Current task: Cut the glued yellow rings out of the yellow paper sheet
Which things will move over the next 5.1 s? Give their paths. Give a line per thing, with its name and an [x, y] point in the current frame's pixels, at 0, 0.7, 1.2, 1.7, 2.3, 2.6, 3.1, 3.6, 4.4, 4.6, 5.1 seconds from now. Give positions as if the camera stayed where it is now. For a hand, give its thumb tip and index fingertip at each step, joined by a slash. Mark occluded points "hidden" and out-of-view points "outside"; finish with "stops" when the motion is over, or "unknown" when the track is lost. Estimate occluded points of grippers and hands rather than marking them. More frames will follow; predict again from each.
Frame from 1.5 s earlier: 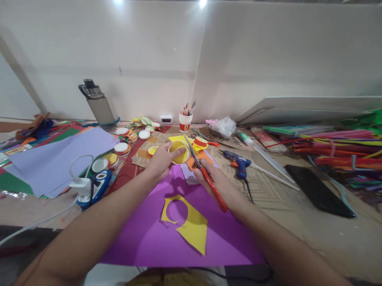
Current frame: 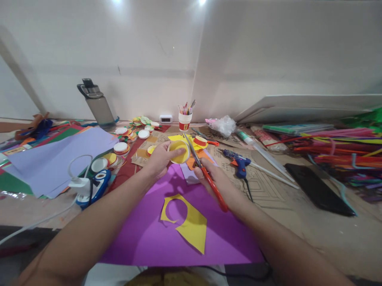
red-handled scissors: [203, 168] [204, 169] [204, 169] [203, 170] [202, 170] [202, 170] [200, 170] [200, 172] [208, 165] stops
pale-rimmed ring with yellow paper base: [178, 151] [180, 151] [179, 152] [176, 151] [175, 153] [174, 152] [174, 154] [171, 154] [171, 153] [175, 161] [172, 153]
left hand: [189, 151]/[185, 145] [188, 151]/[185, 145] [189, 152]/[184, 146] [186, 149]/[183, 145] [186, 150]/[181, 147] [184, 150]/[180, 145] [185, 149]/[178, 145] [184, 149]/[179, 147] [179, 147]/[177, 146] [184, 155]/[181, 153] [175, 146]/[173, 146]

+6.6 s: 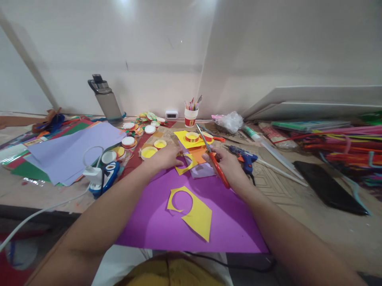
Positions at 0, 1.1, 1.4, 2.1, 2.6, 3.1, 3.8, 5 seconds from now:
red-handled scissors: [213, 157] [215, 154] [215, 153] [218, 152] [221, 151] [209, 159] [210, 159] [209, 162]
small yellow paper offcut: [186, 163] [196, 195] stops
red-and-yellow ring on yellow paper: [192, 137] [192, 137] [193, 139] [205, 144] [200, 149] [182, 133] [185, 137] [184, 141]
left hand: [184, 163]/[185, 158] [186, 134]/[182, 134] [189, 141]/[190, 138] [192, 150]/[195, 154] [198, 147]/[197, 145] [182, 133]/[180, 131] [186, 136]/[184, 134] [192, 140]/[188, 137]

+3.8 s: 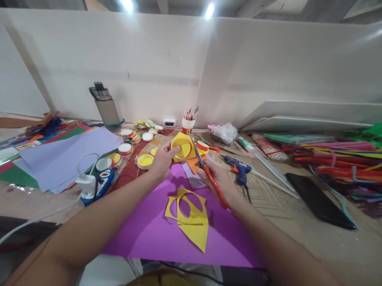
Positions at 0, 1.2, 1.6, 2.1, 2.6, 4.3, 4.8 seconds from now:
left hand: [184, 146]/[181, 143] [189, 150]/[186, 146] [189, 150]/[186, 146] [188, 152]/[187, 147] [187, 151]/[188, 148] [190, 154]/[188, 149] [189, 153]/[182, 148]

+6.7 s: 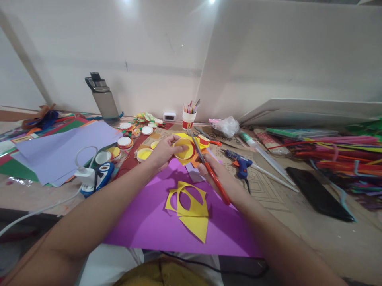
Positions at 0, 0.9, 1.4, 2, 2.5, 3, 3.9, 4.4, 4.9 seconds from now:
left hand: [191, 150]/[182, 142] [191, 150]/[182, 141] [190, 151]/[182, 142] [187, 140]/[184, 139] [193, 148]/[189, 142] [191, 148]/[188, 141] [188, 145]/[184, 139] [188, 145]/[184, 138] [190, 142]/[187, 140]

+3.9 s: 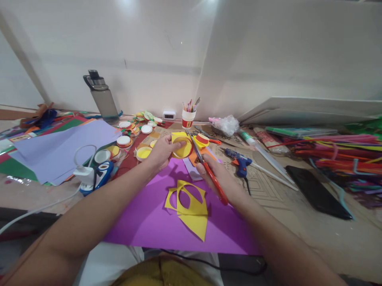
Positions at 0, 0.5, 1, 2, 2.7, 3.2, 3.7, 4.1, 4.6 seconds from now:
left hand: [188, 144]/[183, 137] [188, 143]/[183, 137] [190, 141]/[186, 139] [189, 146]/[186, 142] [192, 146]/[186, 141] [195, 148]/[187, 142] [195, 148]/[187, 143] [194, 146]/[187, 142] [189, 143]/[184, 140]
right hand: [195, 165]/[202, 170] [194, 166]/[202, 172] [194, 166]/[202, 172] [193, 168]/[202, 173] [194, 164]/[199, 166] [195, 164]/[196, 162] [197, 165]/[197, 162] [196, 165]/[203, 168] [195, 165]/[200, 168]

